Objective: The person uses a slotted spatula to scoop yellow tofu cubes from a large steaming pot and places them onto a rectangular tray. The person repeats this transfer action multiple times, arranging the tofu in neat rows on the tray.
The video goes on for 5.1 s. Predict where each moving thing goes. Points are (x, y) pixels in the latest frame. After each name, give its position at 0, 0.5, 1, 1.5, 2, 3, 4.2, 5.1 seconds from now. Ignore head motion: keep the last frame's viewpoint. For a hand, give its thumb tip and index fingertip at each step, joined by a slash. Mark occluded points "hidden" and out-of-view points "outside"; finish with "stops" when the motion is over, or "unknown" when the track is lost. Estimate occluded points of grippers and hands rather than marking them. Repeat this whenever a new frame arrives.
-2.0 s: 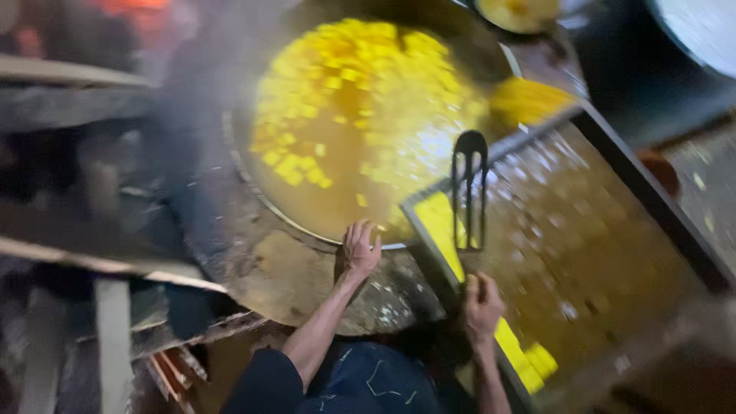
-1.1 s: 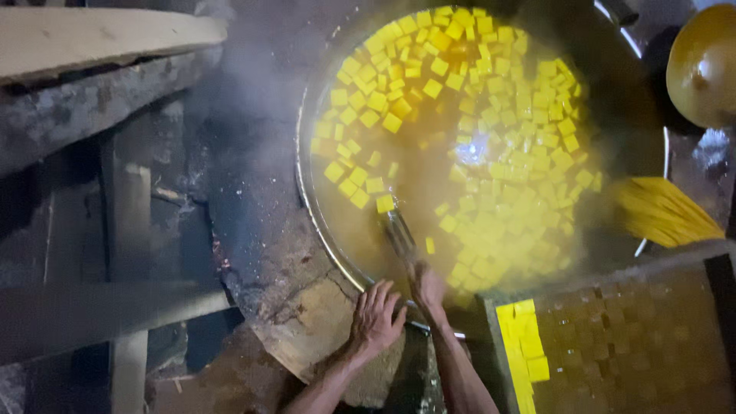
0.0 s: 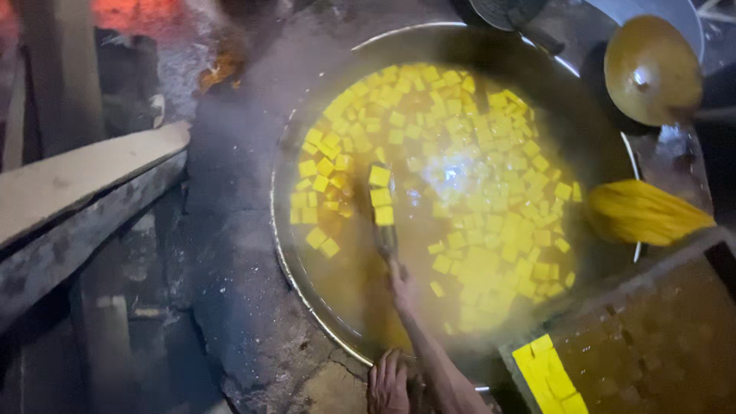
slotted spatula: (384, 219) (421, 211) (455, 205) outside outside outside (431, 273) (465, 261)
scoop of yellow tofu cubes: (382, 197) (417, 191) (449, 175) outside outside outside outside outside
left hand: (415, 379)/(407, 355) (419, 374)/(406, 355) (410, 372)/(397, 352) (482, 404)/(479, 386) outside/(593, 386) outside (415, 358)/(392, 334) (411, 361)/(393, 341)
right hand: (391, 259)/(389, 265) (420, 231)/(424, 237) (470, 272)/(459, 271) outside outside outside (431, 292)/(427, 310) (459, 281)/(462, 292)

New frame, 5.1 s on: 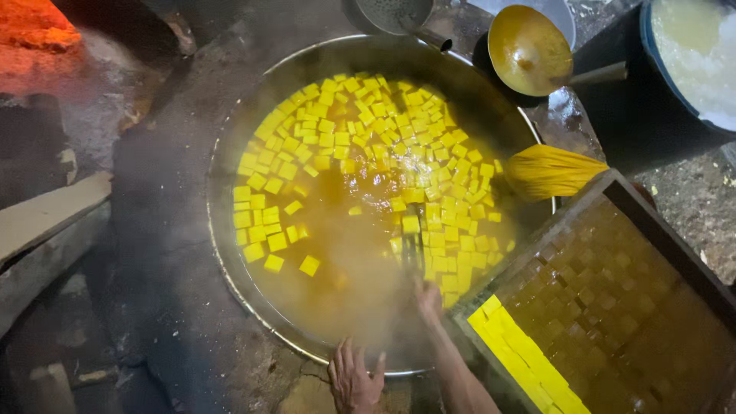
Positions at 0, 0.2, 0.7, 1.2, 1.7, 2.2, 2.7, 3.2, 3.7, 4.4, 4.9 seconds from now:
slotted spatula: (413, 250) (412, 235) (398, 184) (375, 227) (344, 180) (439, 229) outside outside outside outside (417, 271)
scoop of yellow tofu cubes: (411, 224) (407, 206) (394, 159) (367, 215) (338, 159) (418, 196) (581, 374) outside outside outside hidden
left hand: (381, 356)/(361, 341) (380, 356)/(358, 334) (380, 347)/(354, 325) (376, 353)/(354, 339) (382, 358)/(356, 333) (368, 347)/(353, 338) (406, 386)/(392, 367) outside outside (546, 408)/(547, 386) (378, 356)/(355, 336)
right hand: (411, 269)/(417, 279) (409, 252)/(415, 264) (402, 208)/(399, 222) (385, 254)/(384, 268) (341, 206)/(348, 213) (461, 280)/(453, 282) outside outside outside outside (455, 322)/(451, 334)

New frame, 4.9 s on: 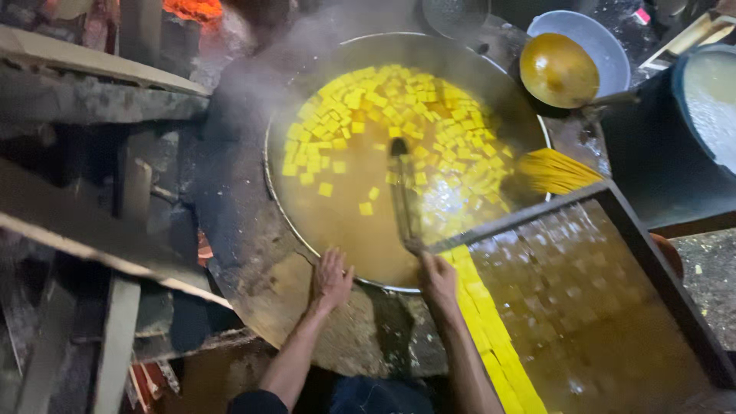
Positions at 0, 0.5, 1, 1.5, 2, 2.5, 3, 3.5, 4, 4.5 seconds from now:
slotted spatula: (406, 205) (339, 192) (355, 155) (390, 163) (365, 125) (380, 129) (487, 170) (561, 241) (662, 363) (651, 364)
scoop of yellow tofu cubes: hidden hidden (353, 131) (390, 152) (362, 110) (380, 116) (489, 154) (565, 223) (658, 334) (633, 330)
left hand: (356, 261)/(344, 244) (358, 267)/(344, 251) (359, 272)/(347, 252) (363, 270)/(349, 255) (364, 258)/(349, 244) (363, 259)/(348, 245) (355, 275)/(341, 258) (351, 276)/(338, 258) (350, 281)/(339, 262) (349, 281)/(335, 264)
right hand: (424, 252)/(420, 267) (341, 197)/(338, 213) (358, 179)/(357, 191) (391, 169)/(395, 191) (374, 140)/(374, 157) (389, 156)/(386, 170) (498, 210)/(491, 226) (570, 290)/(555, 300) outside (701, 374)/(694, 390)

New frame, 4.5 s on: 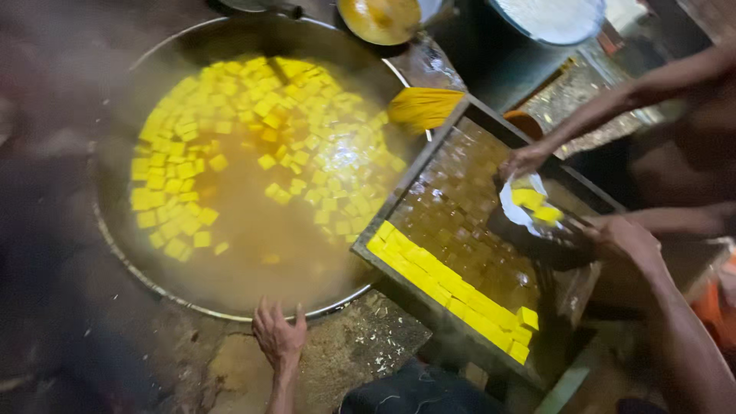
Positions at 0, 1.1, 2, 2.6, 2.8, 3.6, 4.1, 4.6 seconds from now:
slotted spatula: (558, 223) (278, 228) (277, 204) (245, 160) (236, 161) (288, 183) (267, 137) (379, 182)
scoop of yellow tofu cubes: hidden hidden (266, 188) (225, 153) (212, 152) (282, 174) (260, 123) (370, 168)
left hand: (301, 307)/(277, 300) (292, 310)/(271, 287) (304, 310)/(269, 294) (274, 289)/(264, 278) (283, 288)/(267, 275) (296, 306)/(268, 292) (300, 296)/(266, 277) (308, 309)/(279, 294)
right hand: (590, 213)/(589, 225) (295, 244)/(303, 259) (281, 215)/(295, 217) (249, 171)/(264, 175) (233, 169)/(246, 174) (292, 198)/(303, 209) (277, 165)/(278, 172) (415, 224)/(413, 226)

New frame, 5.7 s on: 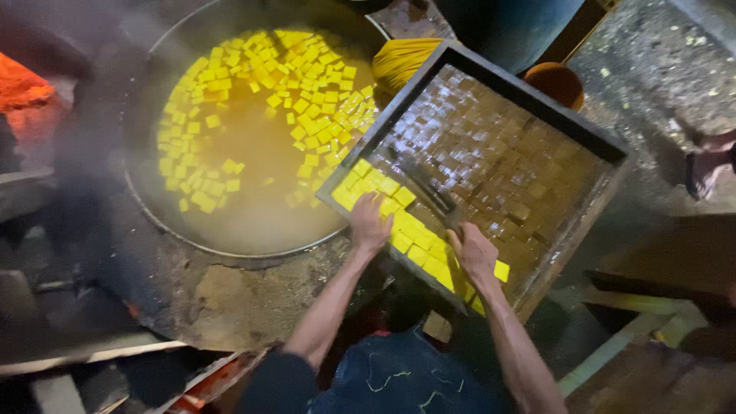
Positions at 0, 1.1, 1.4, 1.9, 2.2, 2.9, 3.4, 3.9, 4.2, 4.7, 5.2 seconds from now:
slotted spatula: (427, 190) (295, 146) (278, 193) (264, 161) (239, 172) (279, 150) (260, 122) (283, 183) (241, 188) (228, 142) (463, 226)
scoop of yellow tofu cubes: hidden hidden hidden hidden hidden (283, 141) (260, 106) (281, 185) (239, 188) (214, 136) (446, 211)
left hand: (396, 212)/(383, 188) (281, 229)/(255, 216) (284, 233)/(260, 217) (289, 238)/(268, 225) (288, 238)/(267, 225) (282, 236)/(257, 222) (291, 245)/(265, 229) (288, 240)/(266, 228) (287, 240)/(265, 227) (274, 247)/(250, 235) (359, 230)/(339, 207)
right hand: (448, 233)/(459, 227) (330, 196)/(330, 205) (294, 207)/(305, 219) (274, 169)/(292, 172) (244, 177)/(258, 179) (286, 165)/(298, 180) (273, 152)/(280, 159) (299, 193)/(315, 193) (257, 196)/(269, 198) (274, 178)/(277, 184) (493, 268)/(500, 264)

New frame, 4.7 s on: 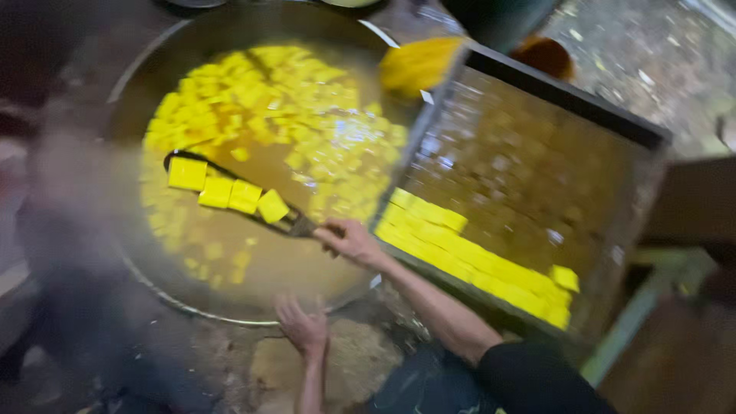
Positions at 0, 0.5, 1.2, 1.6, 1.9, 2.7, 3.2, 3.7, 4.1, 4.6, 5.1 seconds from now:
slotted spatula: (255, 201) (518, 237) (572, 257) (605, 269) (637, 287) (526, 205) (288, 236) (247, 209) (207, 199) (303, 206) (606, 288)
scoop of yellow tofu cubes: (228, 192) (498, 224) (490, 237) (481, 237) (483, 238) (492, 233) stops
scoop of yellow tofu cubes: hidden hidden hidden hidden hidden hidden hidden (216, 200) (174, 192) (268, 190) (579, 257)
left hand: (319, 298)/(289, 291) (417, 266)/(390, 246) (471, 252)/(456, 233) (506, 270)/(528, 242) (536, 271)/(548, 242) (455, 252)/(447, 238) (319, 282)/(299, 275) (326, 284)/(309, 278) (334, 287)/(320, 284) (320, 295)/(304, 293) (379, 293)/(368, 285)
right hand: (317, 231)/(317, 234) (562, 277)/(563, 269) (606, 307)/(619, 297) (644, 323)/(654, 315) (669, 346)/(680, 340) (553, 261)/(549, 256) (311, 246)/(326, 247) (272, 219)/(290, 227) (226, 203)/(243, 208) (362, 229)/(363, 229) (652, 346)/(652, 339)

